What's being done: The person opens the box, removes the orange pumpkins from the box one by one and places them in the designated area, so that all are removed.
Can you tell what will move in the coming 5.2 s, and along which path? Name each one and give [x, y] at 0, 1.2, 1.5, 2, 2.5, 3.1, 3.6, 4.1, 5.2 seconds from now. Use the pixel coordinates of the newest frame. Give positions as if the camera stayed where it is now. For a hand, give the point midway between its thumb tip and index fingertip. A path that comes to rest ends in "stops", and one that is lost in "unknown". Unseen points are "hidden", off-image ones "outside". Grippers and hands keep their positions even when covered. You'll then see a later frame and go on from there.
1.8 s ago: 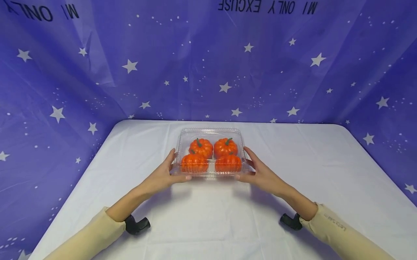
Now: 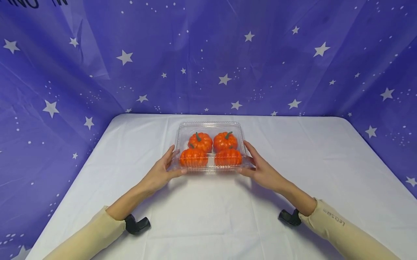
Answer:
right hand: [239, 154] [239, 155] [241, 153] [240, 156] [239, 161] [241, 156] [236, 152] [227, 155] [228, 158]

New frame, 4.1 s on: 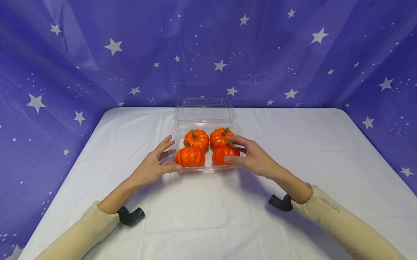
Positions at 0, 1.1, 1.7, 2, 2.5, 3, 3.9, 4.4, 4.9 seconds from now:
small orange pumpkin: [225, 155] [225, 155] [229, 149] [230, 149] [233, 144] [238, 142] [248, 143] [256, 143] [262, 143]
right hand: [223, 151] [225, 153] [231, 148] [232, 149] [236, 146] [239, 145] [251, 143] [261, 137] [263, 141]

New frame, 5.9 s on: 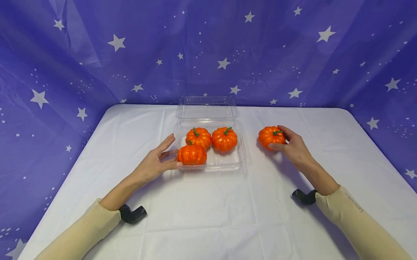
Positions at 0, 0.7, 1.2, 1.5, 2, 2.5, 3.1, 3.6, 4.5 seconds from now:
right hand: [274, 135] [272, 136] [272, 136] [272, 136] [274, 137] [281, 142] [270, 150] [243, 149] [202, 147]

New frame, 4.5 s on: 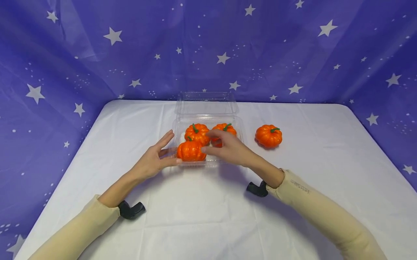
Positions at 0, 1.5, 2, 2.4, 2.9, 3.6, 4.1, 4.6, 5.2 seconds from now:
small orange pumpkin: [191, 151] [190, 151] [193, 148] [194, 143] [197, 141] [221, 140] [232, 143] [243, 143] [251, 146]
right hand: [201, 144] [195, 149] [197, 146] [201, 143] [202, 140] [225, 141] [234, 143] [245, 144] [253, 144]

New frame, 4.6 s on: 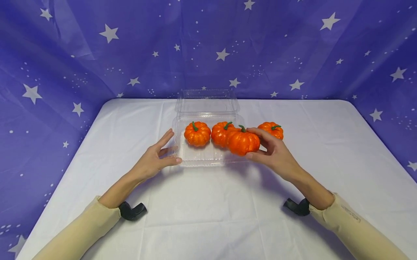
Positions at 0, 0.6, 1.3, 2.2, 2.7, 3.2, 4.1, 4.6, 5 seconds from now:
small orange pumpkin: [243, 142] [251, 144] [273, 146] [299, 137] [301, 132] [298, 135] stops
right hand: [245, 142] [254, 142] [276, 144] [305, 132] [306, 127] [302, 130] [301, 131] [303, 129] [309, 129]

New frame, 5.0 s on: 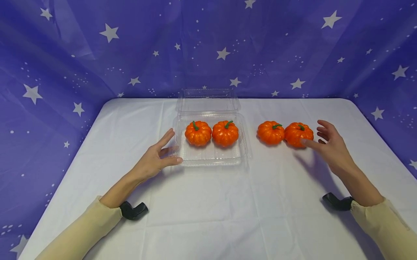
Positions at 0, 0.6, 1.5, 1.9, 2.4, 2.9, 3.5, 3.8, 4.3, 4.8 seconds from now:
small orange pumpkin: [225, 134] [225, 134] [225, 134] [225, 134] [222, 136] [218, 139] [217, 144] stops
right hand: [310, 128] [292, 132] [225, 129] [222, 132] [222, 132] [218, 135] [218, 139] stops

